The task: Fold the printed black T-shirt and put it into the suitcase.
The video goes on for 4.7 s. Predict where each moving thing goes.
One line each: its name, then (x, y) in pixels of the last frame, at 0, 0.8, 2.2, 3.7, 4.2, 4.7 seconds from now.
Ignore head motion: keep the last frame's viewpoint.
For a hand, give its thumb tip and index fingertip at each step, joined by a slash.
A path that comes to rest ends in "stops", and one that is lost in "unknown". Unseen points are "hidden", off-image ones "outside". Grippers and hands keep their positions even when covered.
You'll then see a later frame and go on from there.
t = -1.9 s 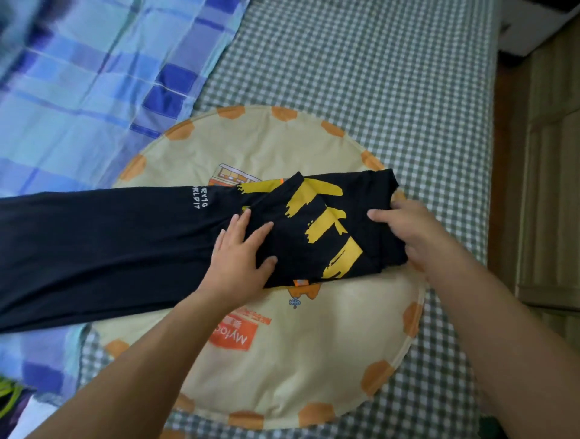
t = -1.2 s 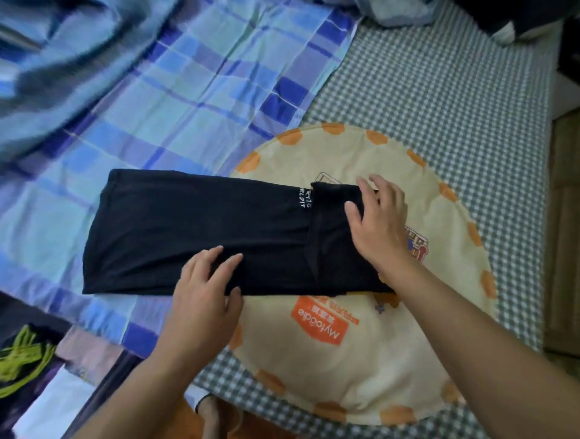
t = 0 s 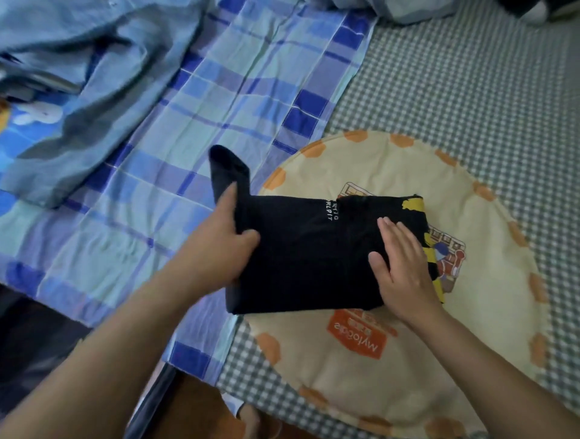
black T-shirt with yellow print: (317, 252) (343, 253) (268, 275) outside (54, 400) (63, 394)
left hand: (253, 233)/(243, 183) (329, 260)/(317, 227) (219, 256)/(212, 241) outside (69, 418)/(47, 402) (81, 388)/(59, 384)
right hand: (375, 249)/(382, 220) (419, 243)/(414, 236) (277, 221)/(285, 194) (55, 415)/(37, 402) (98, 371)/(77, 360) (83, 382)/(71, 365)

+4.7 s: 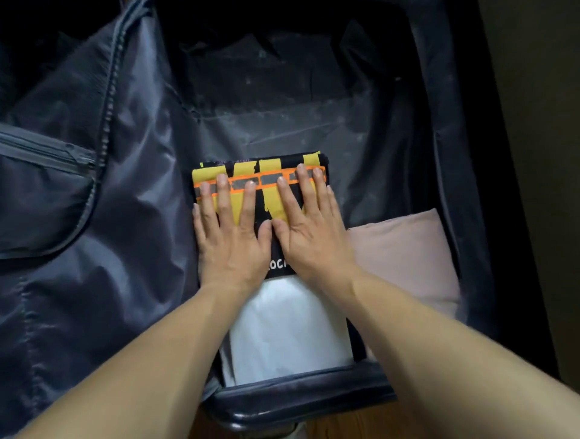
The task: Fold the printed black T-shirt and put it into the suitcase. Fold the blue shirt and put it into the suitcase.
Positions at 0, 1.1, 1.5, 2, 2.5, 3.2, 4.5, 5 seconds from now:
black T-shirt with yellow print: (263, 215) (311, 230) stops

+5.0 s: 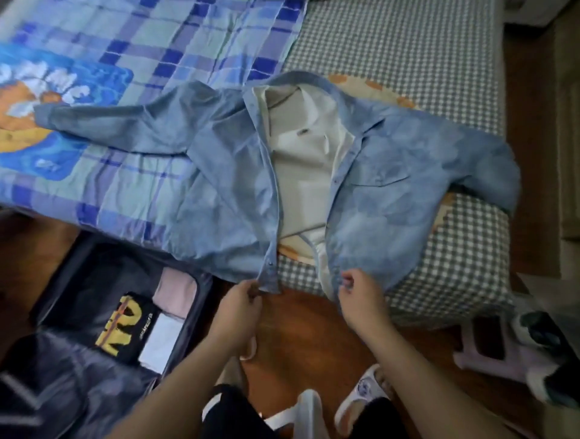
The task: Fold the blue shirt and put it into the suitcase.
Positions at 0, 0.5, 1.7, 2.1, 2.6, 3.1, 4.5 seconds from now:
light blue button-up shirt: (299, 177) (295, 204) (292, 236) (293, 246) (286, 259) (287, 270) (302, 239)
left hand: (257, 300)/(265, 291) (281, 268)/(265, 263) (270, 276)/(260, 265) (271, 278)/(267, 284) (280, 307)/(286, 304) (293, 311)/(300, 320) (308, 269)/(292, 268)
right hand: (344, 283)/(342, 275) (336, 276)/(341, 274) (330, 289)/(334, 280) (326, 316)/(324, 322) (307, 301)/(308, 297) (295, 303)/(295, 301) (325, 268)/(330, 264)

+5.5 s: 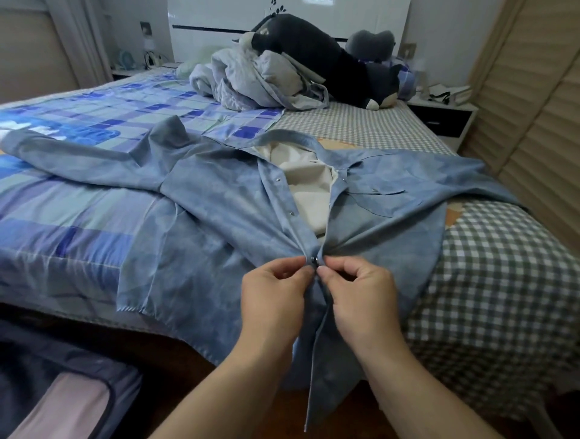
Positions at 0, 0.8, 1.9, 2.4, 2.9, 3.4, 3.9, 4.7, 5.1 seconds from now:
light blue button-up shirt: (304, 240) (312, 245) (312, 239) (310, 241) (311, 240) (316, 248) (311, 243) (306, 243) (306, 241)
left hand: (311, 267)/(312, 257) (306, 302)/(301, 305) (294, 249)/(297, 259) (309, 249)/(313, 262) (306, 261)/(306, 280) (282, 224)/(281, 240) (302, 224)/(297, 240) (302, 239)/(282, 259) (297, 248)/(282, 260)
right hand: (320, 264)/(319, 256) (351, 304)/(350, 303) (345, 231)/(346, 236) (317, 258)/(316, 253) (320, 266)/(317, 276) (355, 226)/(355, 243) (330, 219)/(332, 217) (309, 240)/(308, 235) (312, 248)/(309, 235)

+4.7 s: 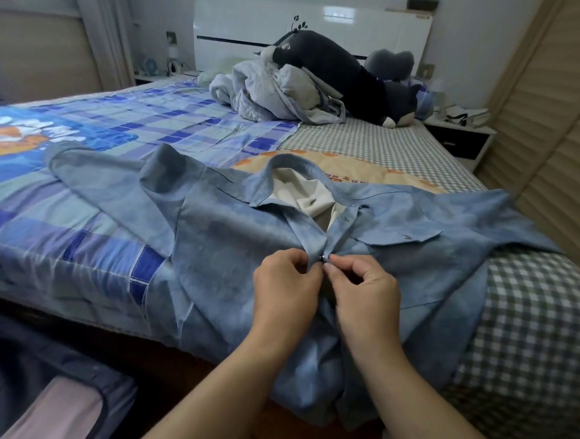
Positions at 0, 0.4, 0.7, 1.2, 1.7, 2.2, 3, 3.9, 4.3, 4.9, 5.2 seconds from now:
light blue button-up shirt: (322, 267) (321, 265) (323, 266) (325, 273) (320, 278) (313, 290) (309, 289) (314, 293) (318, 290) (301, 290) (304, 288)
left hand: (317, 262)/(295, 283) (312, 271)/(296, 284) (308, 281)/(302, 293) (305, 232)/(310, 201) (302, 245)/(291, 264) (313, 245)/(303, 268) (312, 238)/(298, 262) (308, 273)/(312, 281) (289, 219)/(284, 228) (307, 234)/(285, 257) (294, 244)/(286, 259)
right hand: (324, 265)/(324, 259) (327, 272)/(324, 258) (330, 277)/(324, 267) (343, 237)/(362, 249) (337, 240)/(341, 225) (336, 244)/(335, 240) (327, 262)/(320, 255) (323, 277)/(321, 289) (345, 208)/(345, 212) (314, 245)/(308, 236) (311, 247)/(305, 240)

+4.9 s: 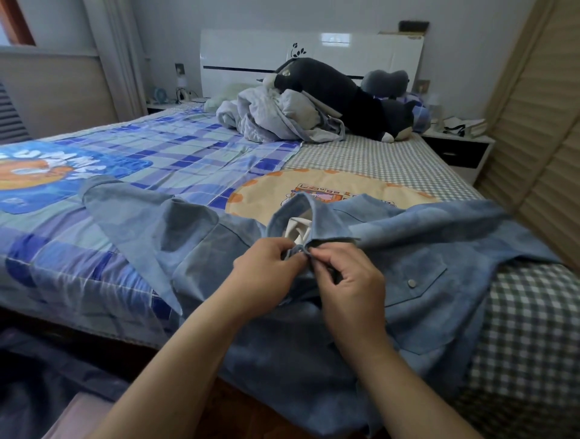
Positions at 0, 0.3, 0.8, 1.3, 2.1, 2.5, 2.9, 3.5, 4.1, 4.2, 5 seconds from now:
light blue button-up shirt: (306, 299) (309, 296) (313, 300) (312, 311) outside hidden hidden outside outside outside outside
left hand: (309, 248)/(291, 269) (299, 258)/(292, 271) (302, 260)/(294, 282) (290, 271)/(294, 276) outside unknown
right hand: (316, 257)/(310, 250) (314, 259)/(308, 253) (323, 272)/(315, 274) (355, 246)/(352, 240) outside unknown

